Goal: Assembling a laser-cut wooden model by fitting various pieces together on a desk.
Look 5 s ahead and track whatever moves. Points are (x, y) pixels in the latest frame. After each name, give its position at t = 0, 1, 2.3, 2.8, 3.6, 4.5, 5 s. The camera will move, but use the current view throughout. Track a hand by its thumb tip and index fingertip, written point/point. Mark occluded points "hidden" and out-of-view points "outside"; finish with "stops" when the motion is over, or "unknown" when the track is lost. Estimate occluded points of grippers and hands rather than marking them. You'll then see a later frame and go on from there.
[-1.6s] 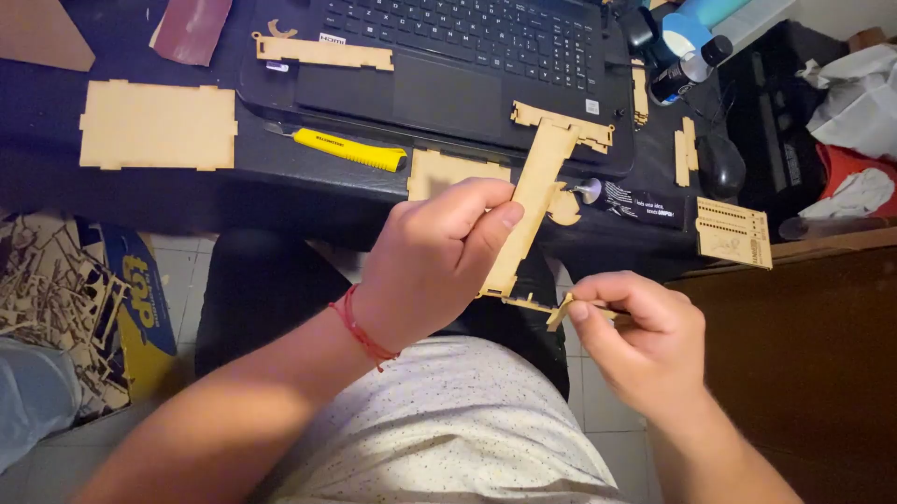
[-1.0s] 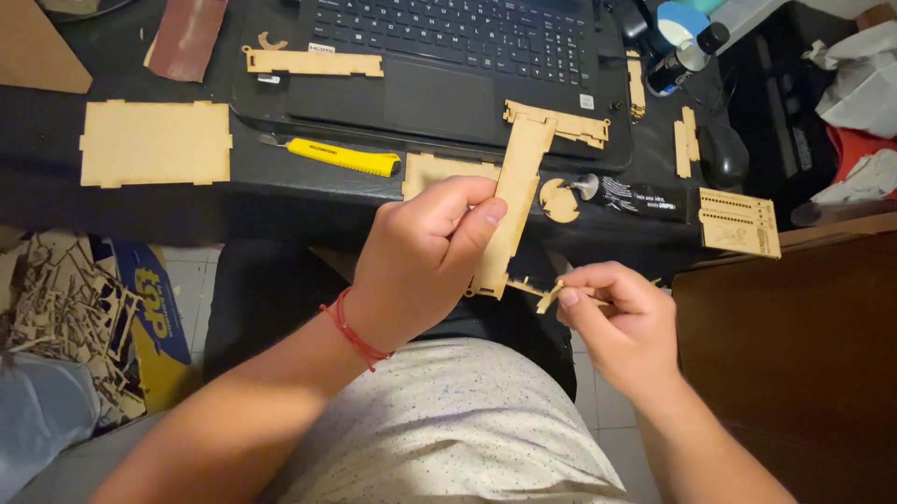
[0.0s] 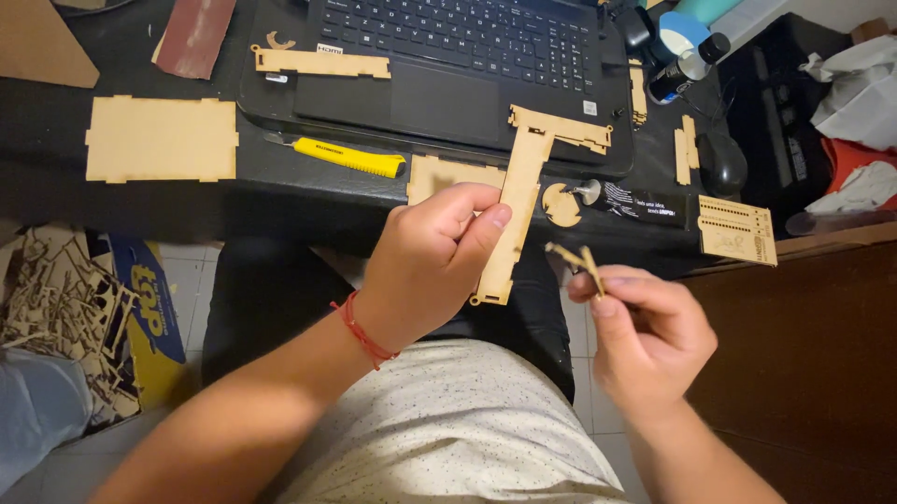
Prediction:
long wooden strip with ring end: (514, 214) (382, 239) (369, 260) (373, 270) (383, 198) (498, 235) (502, 239)
cross-shaped wooden scrap applicator: (587, 266) (608, 214) (631, 175) (602, 178) (612, 184) stops
rectangular tabbed wooden panel: (454, 178) (454, 178) (454, 178) (454, 178) (464, 195) (566, 275) (567, 276)
left hand: (497, 209)/(481, 245) (367, 240)/(381, 237) (357, 261)/(371, 254) (364, 271)/(372, 263) (370, 198)/(384, 198) (485, 259)/(484, 259) (487, 272)/(487, 267)
right hand: (599, 297)/(609, 291) (612, 235)/(611, 229) (642, 192)/(643, 198) (623, 200)/(608, 187) (472, 218)/(461, 232) (588, 268)/(592, 253) (589, 271)/(594, 259)

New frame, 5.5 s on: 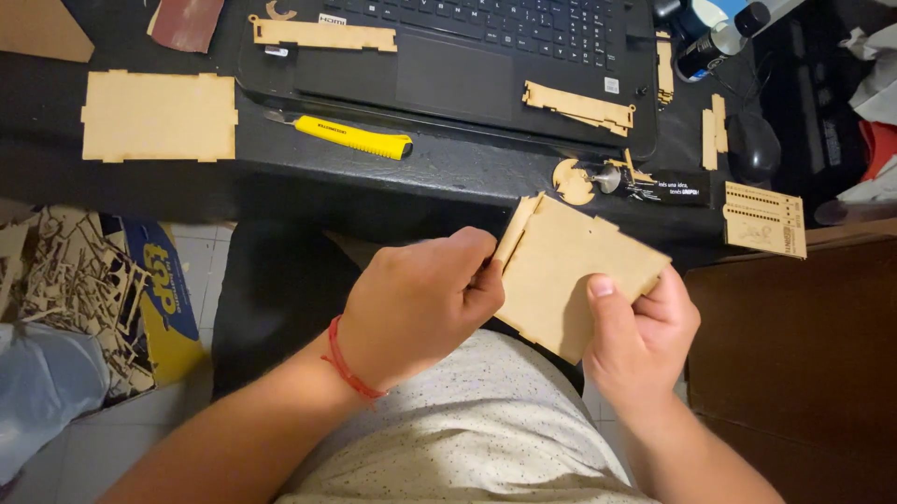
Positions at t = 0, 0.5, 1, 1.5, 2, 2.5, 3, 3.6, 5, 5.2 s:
long wooden strip with ring end: (513, 238) (505, 245) (508, 236) (506, 210) (520, 172) (503, 167) (506, 156) (525, 139) (496, 142) (496, 142)
rectangular tabbed wooden panel: (575, 276) (567, 284) (572, 277) (523, 266) (502, 220) (496, 204) (501, 189) (519, 178) (497, 185) (497, 185)
short tabbed wooden strip: (709, 140) (709, 140) (709, 140) (709, 140) (709, 140) (709, 140) (709, 140) (709, 140) (497, 282) (478, 290)
left hand: (492, 267)/(495, 270) (484, 271)/(466, 296) (497, 261)/(471, 279) (487, 231)/(462, 244) (489, 167)/(478, 179) (470, 163)/(468, 165) (480, 164)/(476, 157) (501, 133)/(477, 150) (513, 303)/(513, 315) (484, 289)/(468, 323)
right hand: (602, 273)/(607, 267) (600, 291)/(589, 272) (605, 281)/(599, 252) (537, 252)/(545, 246) (484, 240)/(463, 242) (468, 210)/(447, 251) (474, 195)/(458, 253) (479, 238)/(452, 243) (521, 302)/(553, 330) (518, 357)/(527, 345)

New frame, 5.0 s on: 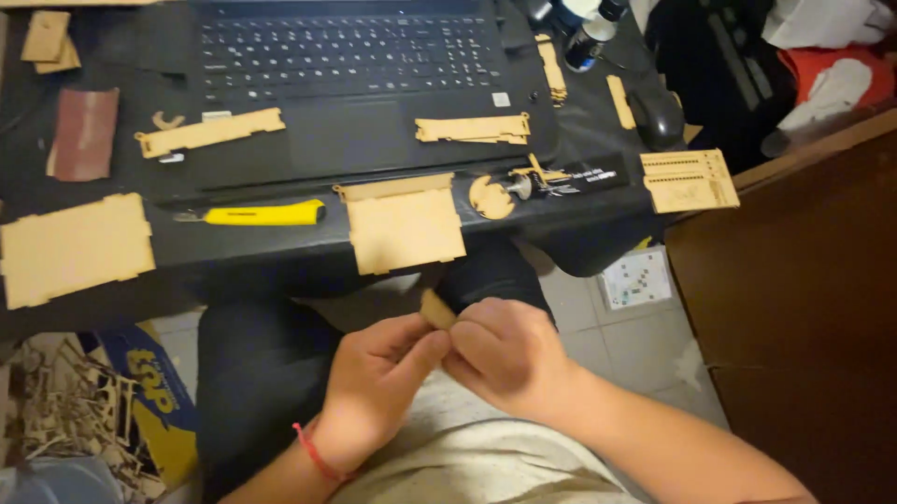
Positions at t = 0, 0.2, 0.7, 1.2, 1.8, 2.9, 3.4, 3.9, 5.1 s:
cross-shaped wooden scrap applicator: (540, 172) (540, 172) (536, 170) (542, 221) (520, 201) (552, 182) (659, 127) outside outside
short tabbed wooden strip: (440, 314) (426, 325) (410, 329) (460, 333) (521, 294) (478, 317) (461, 232) (488, 231) (396, 273)
left hand: (444, 337)/(450, 348) (418, 329)/(410, 366) (400, 329)/(405, 355) (452, 332)/(431, 360) (499, 297)/(486, 308) (467, 323)/(449, 347) (446, 271)/(409, 291) (455, 272)/(455, 292) (389, 286)/(405, 254)
right hand: (442, 338)/(482, 356) (445, 396)/(463, 376) (545, 201)/(547, 173) (555, 231)/(550, 222) (535, 220)/(530, 208) (571, 201)/(568, 188) (703, 135)/(707, 109) (888, 29)/outside outside

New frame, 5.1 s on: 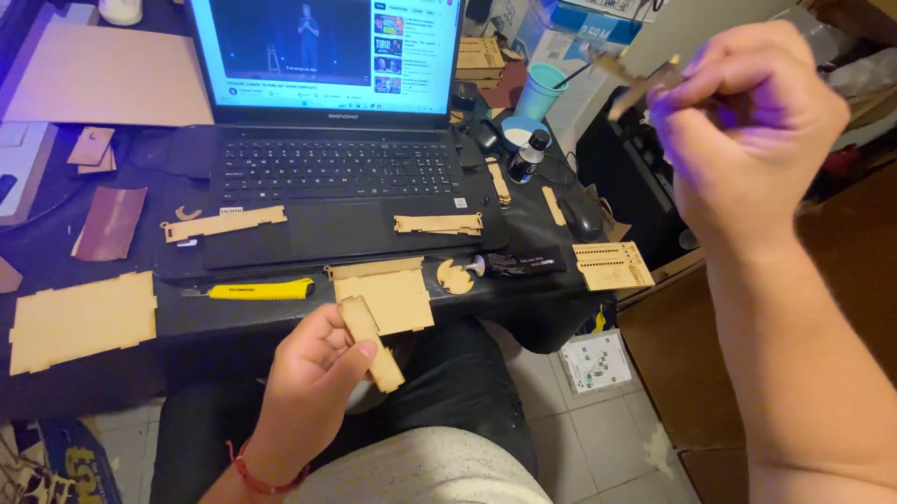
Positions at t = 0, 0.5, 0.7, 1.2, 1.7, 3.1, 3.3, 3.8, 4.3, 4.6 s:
cross-shaped wooden scrap applicator: (643, 87) (601, 172) (587, 201) (557, 263) (508, 324) (497, 338) (504, 312) (511, 314) (512, 306) (503, 304)
short tabbed wooden strip: (371, 343) (375, 350) (380, 353) (405, 344) (418, 340) (429, 348) (431, 351) stops
left hand: (369, 345)/(383, 321) (376, 346)/(386, 347) (380, 348)/(386, 361) (404, 347)/(410, 359) (412, 349)/(421, 376) (422, 361)/(408, 393) (421, 363)/(415, 396) (416, 364)/(401, 400) (403, 361)/(405, 390) (403, 363)/(403, 394)

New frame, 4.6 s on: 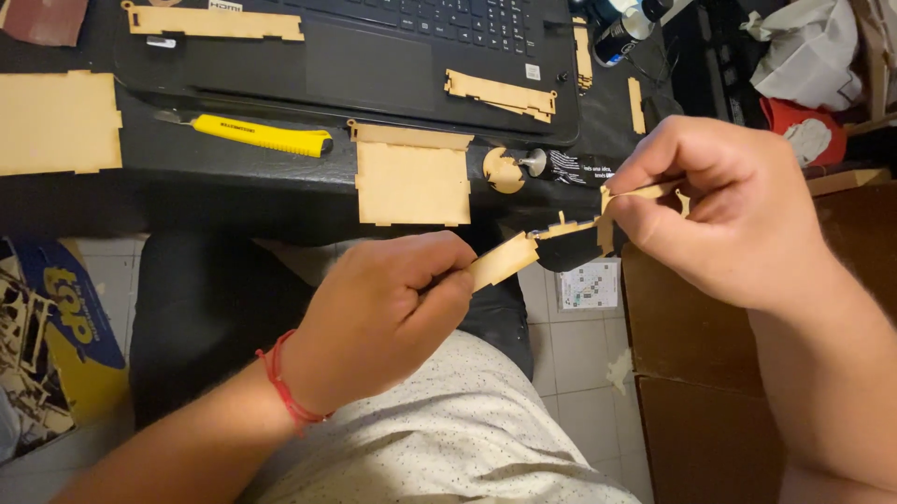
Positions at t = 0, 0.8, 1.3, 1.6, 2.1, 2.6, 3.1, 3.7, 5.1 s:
cross-shaped wooden scrap applicator: (601, 220) (606, 223) (607, 227) (604, 214) (612, 207) (592, 247) (574, 282) (576, 278) (590, 258)
short tabbed wooden strip: (493, 266) (491, 269) (491, 266) (491, 269) (492, 270) (486, 265) (490, 237) (503, 246) (510, 233)
left hand: (459, 270)/(451, 305) (457, 275)/(455, 304) (455, 272)/(451, 304) (457, 274)/(455, 303) (456, 275)/(454, 306) (465, 268)/(449, 309) (481, 247)/(446, 292) (495, 256)/(464, 289) (503, 243)/(467, 290)
right hand: (617, 198)/(625, 208) (617, 201)/(625, 211) (619, 207)/(625, 215) (617, 193)/(623, 204) (630, 177)/(633, 181) (878, 36)/(843, 34) (591, 269)/(600, 270) (589, 264)/(595, 266) (607, 252)/(613, 276)

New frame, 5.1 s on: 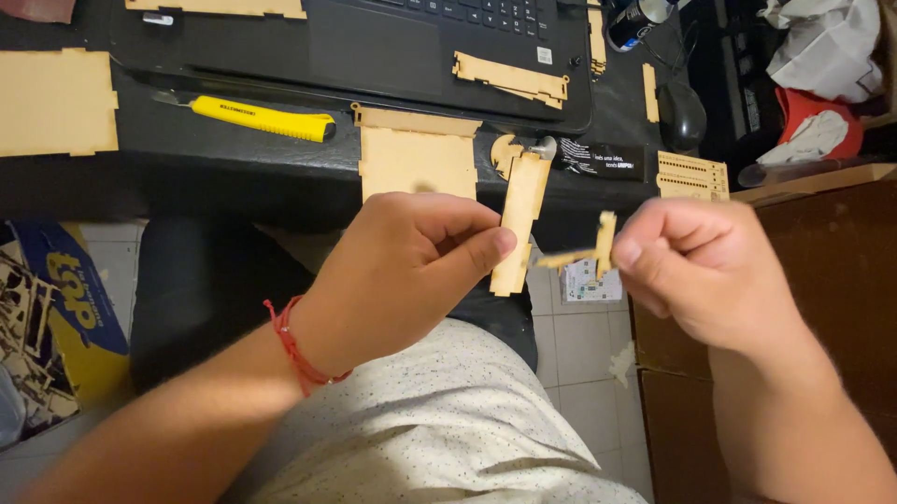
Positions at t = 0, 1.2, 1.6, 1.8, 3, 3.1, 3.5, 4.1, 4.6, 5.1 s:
cross-shaped wooden scrap applicator: (601, 251) (613, 276) (589, 300) (583, 314) (566, 319) (567, 319) (588, 313) (601, 319) (616, 297) (613, 299)
short tabbed wooden strip: (519, 224) (510, 203) (514, 205) (514, 203) (512, 205) (512, 207) (511, 209) (516, 213) (529, 235) (537, 251)
left hand: (512, 234)/(473, 283) (507, 220)/(485, 267) (512, 221)/(477, 273) (511, 222)/(471, 278) (511, 225)/(500, 269) (510, 228)/(501, 270) (513, 231)/(508, 271) (512, 230)/(504, 271) (521, 247)/(507, 287) (526, 263)/(506, 300)
right hand: (619, 245)/(625, 270) (627, 284)/(623, 304) (599, 314)/(596, 304) (595, 316)/(598, 301) (585, 327)/(602, 322) (581, 321)/(592, 310) (590, 324)/(595, 318) (626, 322)/(638, 312) (644, 310)/(642, 310) (649, 309)/(644, 302)

